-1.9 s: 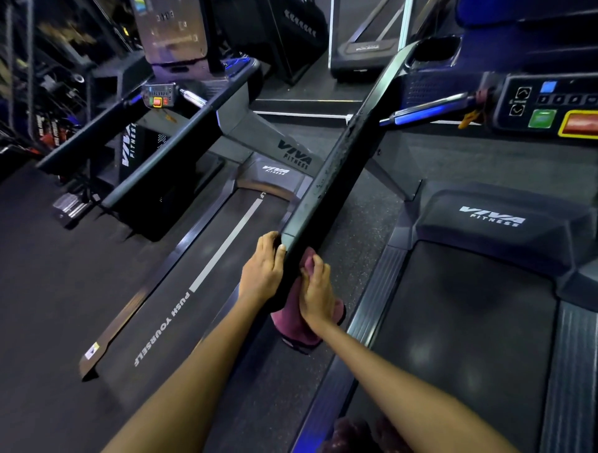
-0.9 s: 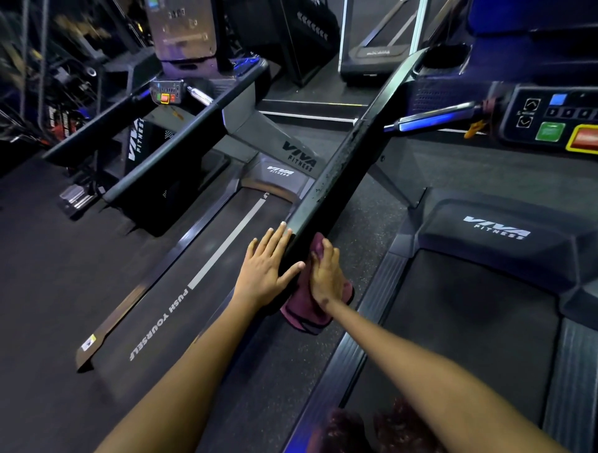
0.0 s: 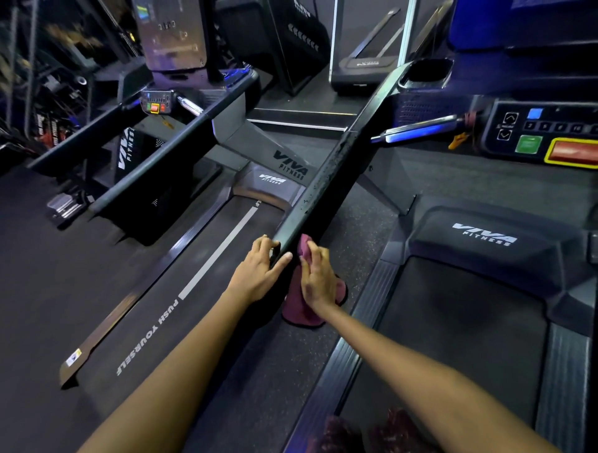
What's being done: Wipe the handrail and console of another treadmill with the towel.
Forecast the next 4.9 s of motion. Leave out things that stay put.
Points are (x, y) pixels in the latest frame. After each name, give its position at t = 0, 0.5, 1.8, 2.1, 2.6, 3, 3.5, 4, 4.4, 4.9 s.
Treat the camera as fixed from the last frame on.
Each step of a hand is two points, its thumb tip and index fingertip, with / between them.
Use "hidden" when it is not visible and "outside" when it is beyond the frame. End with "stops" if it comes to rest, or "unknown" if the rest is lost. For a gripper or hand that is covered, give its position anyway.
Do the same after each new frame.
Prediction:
pink and gray towel: (304, 291) (315, 271) (295, 302) (310, 276) (315, 260) (310, 270) (335, 250) (342, 234) (335, 248) (346, 228)
left hand: (293, 255)/(278, 246) (298, 244)/(279, 227) (299, 247)/(277, 212) (299, 248)/(280, 216) (300, 247)/(284, 220) (300, 247)/(283, 219) (294, 244)/(268, 220) (283, 240)/(263, 218) (302, 254)/(272, 229) (304, 244)/(272, 221)
right hand: (301, 255)/(305, 239) (296, 244)/(292, 225) (291, 266)/(294, 250) (319, 229)/(323, 227) (324, 221)/(327, 213) (321, 232)/(325, 223) (311, 210)/(309, 202) (310, 205)/(308, 199) (311, 220)/(306, 208) (320, 198)/(316, 189)

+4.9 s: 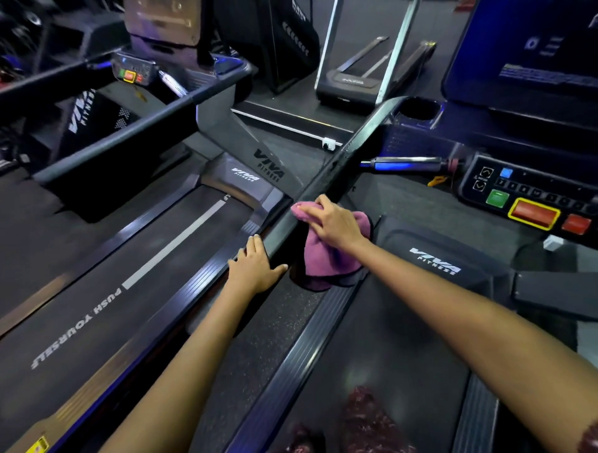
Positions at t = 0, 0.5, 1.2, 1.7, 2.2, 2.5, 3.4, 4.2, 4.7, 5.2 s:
pink and gray towel: (330, 248) (347, 222) (343, 215) (352, 201) (355, 194) (360, 202) (356, 195) (334, 217) (329, 232) (334, 218)
left hand: (288, 259)/(257, 230) (308, 230)/(277, 224) (310, 233)/(274, 220) (327, 218)/(300, 188) (324, 216)/(299, 186) (324, 216)/(300, 186) (326, 212)/(300, 186) (324, 198)/(304, 186) (337, 205)/(315, 180) (337, 172)/(320, 185)
right hand: (309, 215)/(306, 205) (324, 198)/(318, 189) (316, 185)/(317, 181) (326, 172)/(325, 172) (324, 167)/(323, 167) (343, 174)/(339, 167) (337, 169)/(333, 164) (331, 184)/(335, 172) (333, 190)/(338, 185) (335, 184)/(338, 178)

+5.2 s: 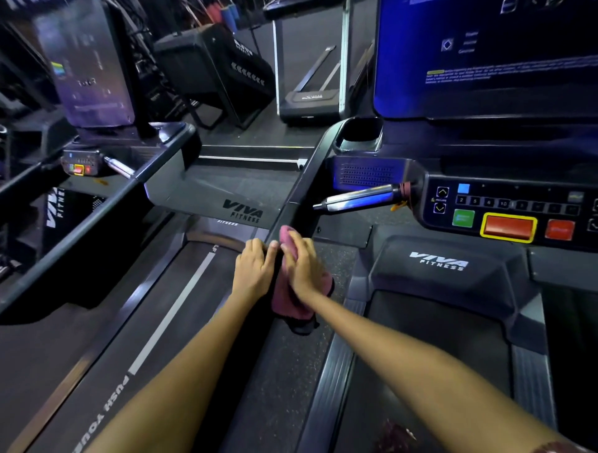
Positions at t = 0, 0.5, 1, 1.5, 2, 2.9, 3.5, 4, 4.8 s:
pink and gray towel: (293, 285) (298, 284) (299, 283) (302, 279) (302, 277) (318, 245) (345, 216) (326, 220) (329, 188)
left hand: (276, 243)/(268, 254) (294, 248)/(273, 225) (290, 244)/(274, 224) (287, 242)/(274, 222) (288, 242)/(274, 223) (291, 250)/(268, 224) (290, 250)/(265, 227) (296, 245)/(277, 225) (292, 202)/(285, 197)
right hand: (284, 249)/(288, 238) (293, 248)/(297, 236) (303, 248)/(303, 245) (308, 245)/(304, 251) (300, 241)/(302, 227) (288, 212)/(285, 213) (317, 186)/(311, 193) (295, 191)/(292, 194) (309, 170)/(306, 171)

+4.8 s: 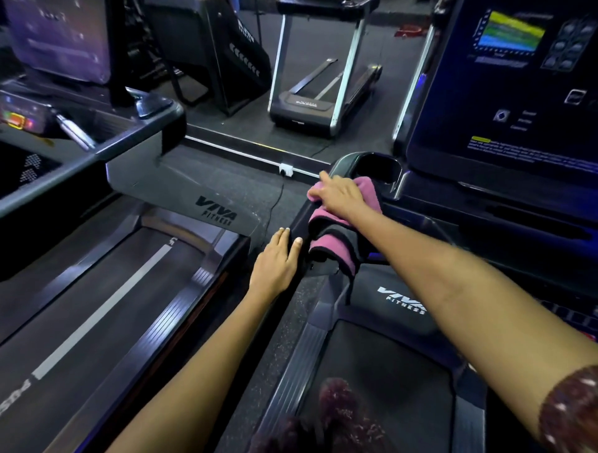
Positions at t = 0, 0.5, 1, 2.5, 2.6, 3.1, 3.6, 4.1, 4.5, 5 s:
pink and gray towel: (338, 228) (348, 224) (367, 212) (354, 211) (357, 211) (360, 208) (357, 206) (364, 200) (369, 181) (364, 202)
left hand: (298, 240)/(288, 228) (309, 219)/(298, 216) (312, 218)/(299, 211) (329, 212)/(298, 191) (331, 214)/(302, 193) (335, 216)/(304, 196) (331, 191)/(316, 183) (334, 193)/(318, 182) (332, 186)/(314, 176) (332, 181)/(307, 172)
right hand: (320, 203)/(315, 202) (328, 195)/(322, 194) (338, 190)/(333, 185) (320, 192)/(314, 193) (327, 188)/(318, 188) (332, 184)/(335, 175) (340, 172)/(340, 170) (353, 170)/(347, 169) (360, 154)/(354, 151) (336, 173)/(323, 170)

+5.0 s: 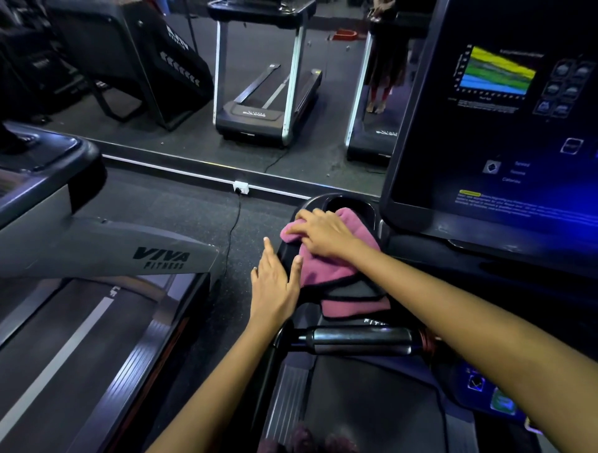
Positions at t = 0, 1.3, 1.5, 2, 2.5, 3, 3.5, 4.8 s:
pink and gray towel: (339, 264) (358, 284) (373, 292) (371, 296) (361, 296) (354, 303) (357, 290) (366, 275)
left hand: (300, 258)/(266, 238) (298, 260)/(274, 244) (297, 260)/(273, 243) (293, 257)/(276, 243) (289, 257)/(279, 246) (285, 255)/(282, 249) (291, 258)/(283, 249) (302, 261)/(285, 250)
right hand: (302, 232)/(286, 228) (336, 261)/(323, 255) (354, 265)/(341, 266) (356, 266)/(342, 256) (354, 293)/(334, 278) (334, 294)/(320, 286) (346, 264)/(328, 244) (347, 252)/(344, 240)

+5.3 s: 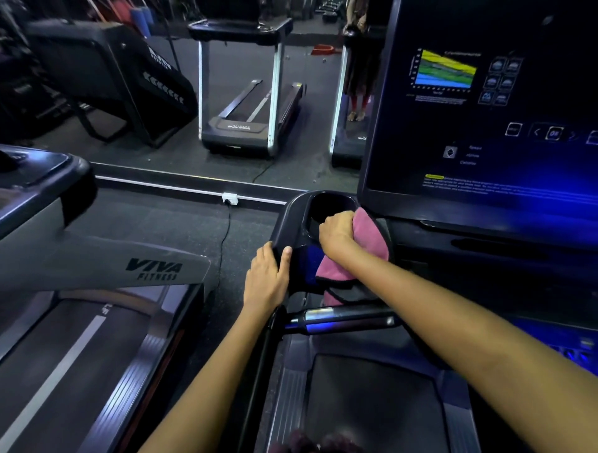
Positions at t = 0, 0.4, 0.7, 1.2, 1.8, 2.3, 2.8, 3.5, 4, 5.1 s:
pink and gray towel: (355, 257) (347, 263) (335, 261) (329, 258) (325, 257) (330, 236) (341, 234) (334, 241) (330, 227) (319, 245)
left hand: (289, 249)/(274, 246) (297, 230)/(287, 217) (298, 218)/(294, 203) (297, 217)/(290, 202) (299, 217)/(292, 202) (295, 215)/(291, 201) (295, 214)/(290, 202) (295, 214)/(290, 201) (297, 219)/(291, 201) (303, 221)/(291, 199)
right hand: (331, 234)/(334, 235) (327, 235)/(319, 237) (319, 223)/(308, 224) (320, 218)/(315, 212) (322, 209)/(329, 210) (317, 207)/(325, 208) (320, 219)/(325, 215) (323, 206)/(345, 198) (327, 192)/(324, 191) (333, 219)/(338, 213)

